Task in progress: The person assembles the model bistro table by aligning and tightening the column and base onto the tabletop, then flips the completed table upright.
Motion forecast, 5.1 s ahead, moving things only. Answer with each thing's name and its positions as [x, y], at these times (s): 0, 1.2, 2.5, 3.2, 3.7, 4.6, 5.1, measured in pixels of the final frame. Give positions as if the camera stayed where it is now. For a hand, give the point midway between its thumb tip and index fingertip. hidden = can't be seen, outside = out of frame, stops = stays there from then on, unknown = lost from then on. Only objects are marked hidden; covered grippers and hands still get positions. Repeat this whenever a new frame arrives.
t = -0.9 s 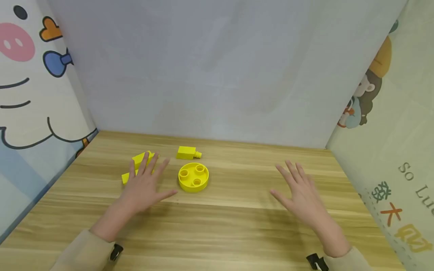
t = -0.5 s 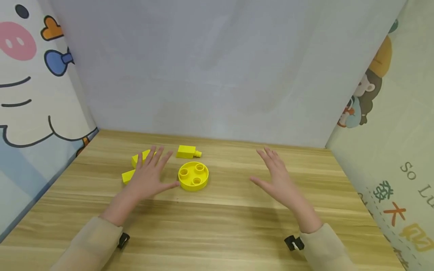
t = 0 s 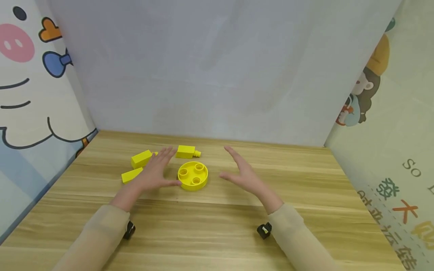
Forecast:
yellow round tabletop with three sockets: [193, 176] [193, 176] [209, 181] [223, 185] [228, 187] stops
yellow square leg with threaded tip: [133, 175] [133, 175] [139, 176] [153, 168] [167, 158] [220, 151] [228, 166]
left hand: [179, 164] [152, 170] [135, 179] [145, 170] [157, 162] [204, 155] [218, 165]
right hand: [220, 159] [198, 169] [210, 176] [224, 180] [228, 181] stops

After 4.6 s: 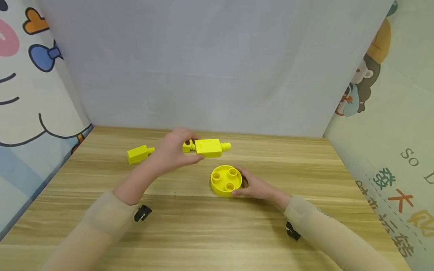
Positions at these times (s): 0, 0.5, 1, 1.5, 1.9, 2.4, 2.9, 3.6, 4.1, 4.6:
yellow square leg with threaded tip: [211, 148] [222, 161] [224, 170] [228, 176] [231, 178] [230, 180] [227, 180] [225, 179] [226, 178] [225, 174]
left hand: [200, 150] [215, 159] [219, 165] [225, 169] [229, 173] [226, 174] [223, 172] [224, 174] [223, 169] [224, 169]

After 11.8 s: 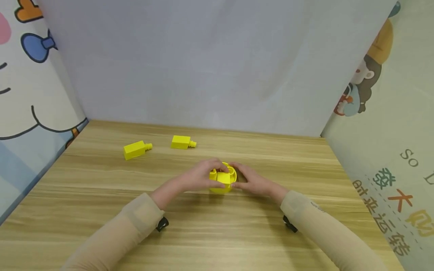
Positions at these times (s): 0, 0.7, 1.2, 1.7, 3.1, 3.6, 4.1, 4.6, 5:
yellow square leg with threaded tip: [224, 181] [224, 182] [224, 182] [225, 181] [234, 176] [235, 171] stops
yellow square leg with threaded tip: [182, 142] [182, 142] [182, 142] [182, 142] [186, 144] [195, 152] [205, 163] [210, 169] [213, 170]
left hand: [224, 177] [204, 156] [188, 142] [182, 140] [181, 142] [192, 149] [204, 158] [210, 164] [213, 166]
right hand: [226, 171] [233, 166] [222, 175] [216, 178] [230, 170] [234, 166] stops

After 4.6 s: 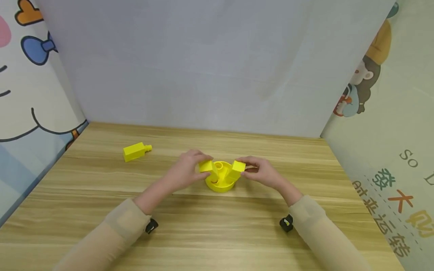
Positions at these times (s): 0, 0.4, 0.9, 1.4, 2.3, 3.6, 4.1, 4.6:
yellow square leg with threaded tip: [209, 170] [212, 172] [212, 173] [213, 170] [215, 170] [218, 168] [218, 174] [222, 175]
left hand: [210, 165] [213, 167] [210, 169] [212, 166] [214, 165] [218, 165] [216, 167] [224, 171]

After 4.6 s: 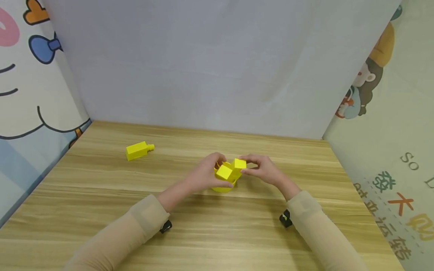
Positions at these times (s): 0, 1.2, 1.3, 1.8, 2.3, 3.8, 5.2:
yellow square leg with threaded tip: [223, 175] [216, 175] [216, 175] [215, 170] [214, 171] [218, 170] [221, 176]
left hand: [225, 171] [221, 169] [220, 171] [215, 166] [213, 164] [219, 163] [219, 171]

